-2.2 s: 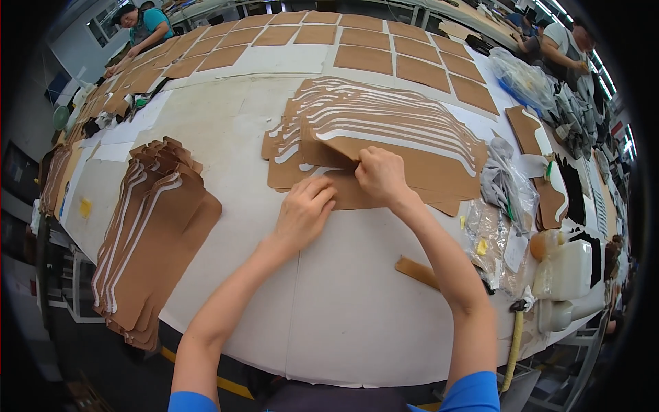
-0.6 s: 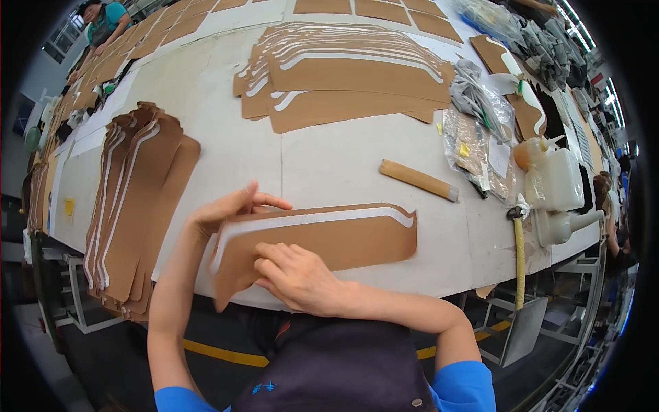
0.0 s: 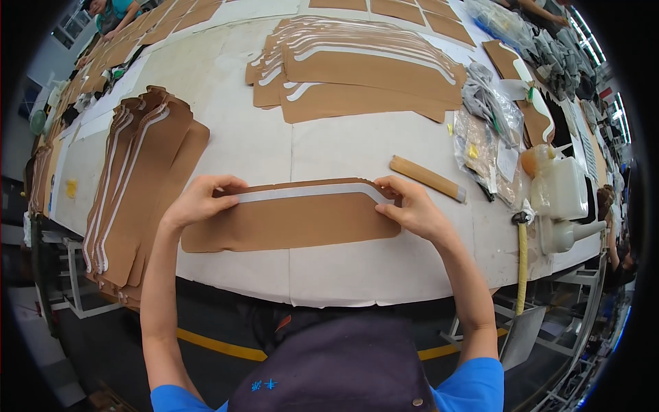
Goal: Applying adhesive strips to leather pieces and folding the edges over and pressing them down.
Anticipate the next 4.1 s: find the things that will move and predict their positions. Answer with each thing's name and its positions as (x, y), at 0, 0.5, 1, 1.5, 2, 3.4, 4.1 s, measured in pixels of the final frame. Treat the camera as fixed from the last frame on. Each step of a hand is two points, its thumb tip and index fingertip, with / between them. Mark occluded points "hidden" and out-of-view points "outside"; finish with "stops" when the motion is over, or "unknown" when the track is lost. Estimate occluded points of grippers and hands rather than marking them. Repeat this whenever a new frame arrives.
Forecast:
brown leather piece with white strip: (297, 217) (290, 226) (290, 224) (292, 226) (297, 223) (300, 234) (291, 226)
left hand: (243, 202)/(251, 190) (368, 208)/(370, 204) (370, 210)/(372, 204) (367, 212)/(369, 206) (370, 204)/(372, 199) (361, 207)/(373, 209) (358, 225)/(366, 203)
right hand: (376, 215)/(370, 191) (384, 211)/(383, 207) (382, 213)/(382, 210) (379, 216)/(382, 212) (392, 210)/(390, 205) (396, 222)/(384, 213) (396, 223)/(377, 201)

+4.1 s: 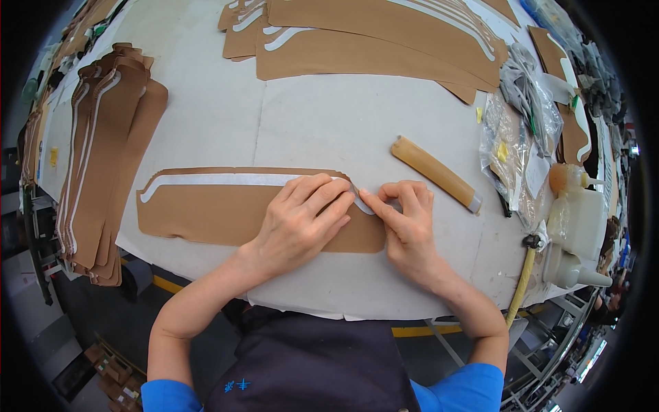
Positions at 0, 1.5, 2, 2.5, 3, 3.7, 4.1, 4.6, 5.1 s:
brown leather piece with white strip: (257, 208) (286, 221) (281, 222) (287, 222) (291, 226) (274, 196) (277, 197) (272, 205) (270, 207)
flat wooden folding tool with grey tip: (438, 173) (438, 173) (438, 173) (438, 173) (438, 173) (428, 168) (443, 227) (439, 237) (438, 229)
left hand: (338, 217)/(350, 195) (206, 220)/(187, 204) (206, 218)/(189, 195) (201, 216)/(191, 194) (201, 219)/(189, 197) (151, 142)/(150, 131) (356, 252)/(367, 223) (350, 267)/(364, 237) (349, 261)/(364, 232)
right hand: (386, 222)/(365, 193) (212, 188)/(209, 183) (213, 186)/(202, 190) (226, 177)/(206, 185) (223, 196)/(198, 198) (421, 176)/(416, 148) (413, 240)/(407, 211) (410, 256)/(398, 231) (406, 251)/(398, 225)

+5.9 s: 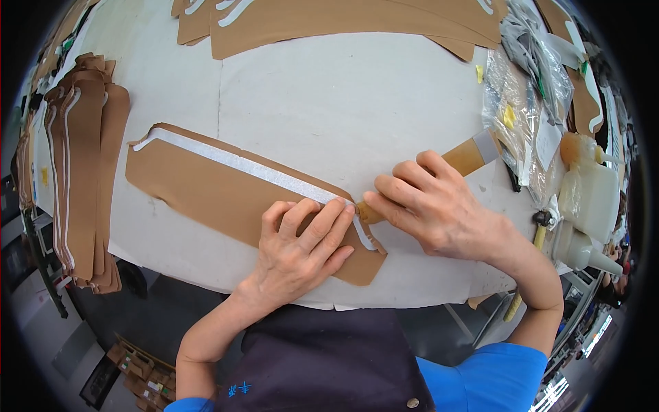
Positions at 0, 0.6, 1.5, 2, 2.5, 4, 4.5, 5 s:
brown leather piece with white strip: (247, 200) (250, 199) (242, 198) (237, 196) (233, 195) (230, 230) (231, 232) (225, 228)
flat wooden folding tool with grey tip: (430, 177) (411, 145) (368, 122) (325, 108) (274, 96) (212, 115) (203, 109) (192, 103)
left hand: (341, 248)/(347, 209) (346, 246)/(342, 209) (331, 236)/(308, 197) (305, 221)/(283, 186) (269, 207)/(253, 177) (241, 216)/(200, 184) stops
right hand: (398, 217)/(377, 194) (387, 199)/(370, 188) (374, 184)/(337, 172) (349, 164)/(302, 157) (309, 143)/(262, 143) (250, 148)/(200, 154) (238, 143)/(199, 154) (227, 140)/(195, 151)

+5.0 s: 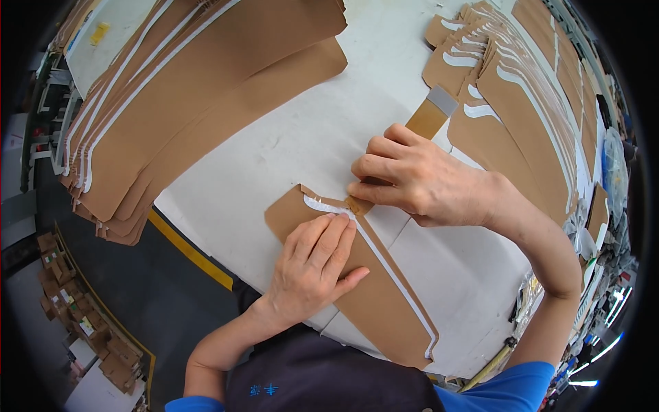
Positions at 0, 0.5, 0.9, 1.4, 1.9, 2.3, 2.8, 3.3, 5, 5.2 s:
brown leather piece with white strip: (360, 278) (361, 282) (371, 284) (373, 293) (375, 293) (236, 107) (190, 83) stops
brown leather piece with white strip: (532, 132) (532, 132) (532, 132) (532, 132) (532, 132) (532, 132) (532, 132) (527, 144) (393, 281) (380, 259)
flat wooden folding tool with grey tip: (403, 150) (377, 135) (492, 216) (503, 231) (503, 231) (503, 231) (507, 249) hidden (511, 283) (511, 283)
left hand: (359, 267)/(350, 225) (357, 266)/(351, 227) (340, 234)/(342, 197) (321, 217)/(324, 198) (357, 256)/(377, 235) (154, 130)/(145, 132) (371, 91)/(385, 74) (454, 141)/(463, 132) (397, 208)/(394, 207) (340, 223)/(363, 208)
right hand: (397, 201)/(372, 192) (371, 188)/(358, 189) (466, 219)/(469, 193) (366, 235)/(350, 221) (450, 341)/(456, 333) (484, 298)/(491, 287) (493, 251)/(500, 237) (495, 137)/(500, 128) (345, 296)/(361, 281) (429, 235)/(435, 208)

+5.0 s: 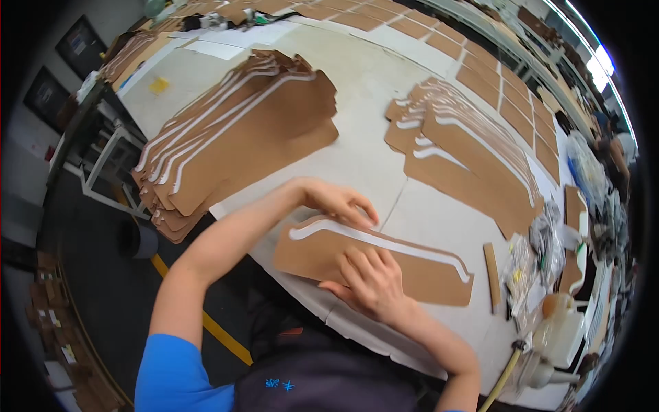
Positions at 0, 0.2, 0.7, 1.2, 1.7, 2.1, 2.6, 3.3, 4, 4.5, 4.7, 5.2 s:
brown leather piece with white strip: (376, 263) (368, 260) (351, 251) (362, 259) (360, 259) (360, 261) (356, 255) (342, 252) (358, 257) (362, 259) stops
left hand: (372, 216)/(374, 227) (336, 235)/(352, 227) (423, 272)/(430, 262) (420, 282)/(421, 278) (416, 281)/(421, 281) (412, 276)/(421, 285) (396, 281)/(416, 273) (350, 246)/(362, 232) (301, 220)/(296, 202) (300, 231)/(297, 209) stops
right hand: (342, 274)/(351, 254) (400, 237)/(403, 222) (428, 283)/(432, 271) (426, 291)/(429, 288) (426, 291)/(427, 288) (429, 301)/(428, 290) (425, 296)/(426, 275) (434, 302)/(429, 282) (344, 215)/(336, 197) (314, 206)/(312, 202) (315, 206)/(310, 203) (322, 209)/(307, 209)

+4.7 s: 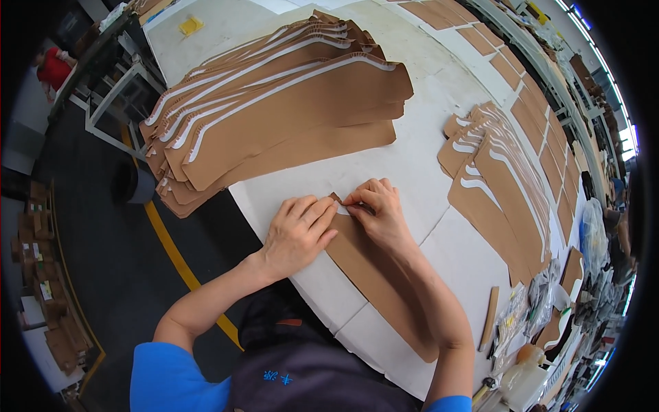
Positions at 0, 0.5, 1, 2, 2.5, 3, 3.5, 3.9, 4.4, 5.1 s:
brown leather piece with white strip: (384, 275) (384, 278) (386, 280) (382, 274) (389, 286) (382, 287) (370, 289) (364, 289) (361, 289) (357, 290)
flat wooden folding tool with grey tip: (489, 318) (489, 318) (489, 318) (489, 318) (482, 315) (463, 337) (456, 353) (456, 352) (461, 341) (463, 328)
left hand: (329, 233)/(334, 206) (326, 230)/(334, 205) (324, 226)/(336, 204) (320, 201)/(326, 188) (390, 186)/(395, 179) (424, 309)/(432, 306) (399, 343)/(421, 335) (395, 348)/(416, 338) stops
right hand: (351, 208)/(347, 203) (357, 213)/(343, 210) (364, 213)/(354, 206) (415, 236)/(410, 216) (476, 325)/(488, 311) (446, 336)/(462, 313) (433, 360)/(433, 343) (431, 357)/(433, 342) (434, 350)/(436, 336) (435, 344)/(434, 333)

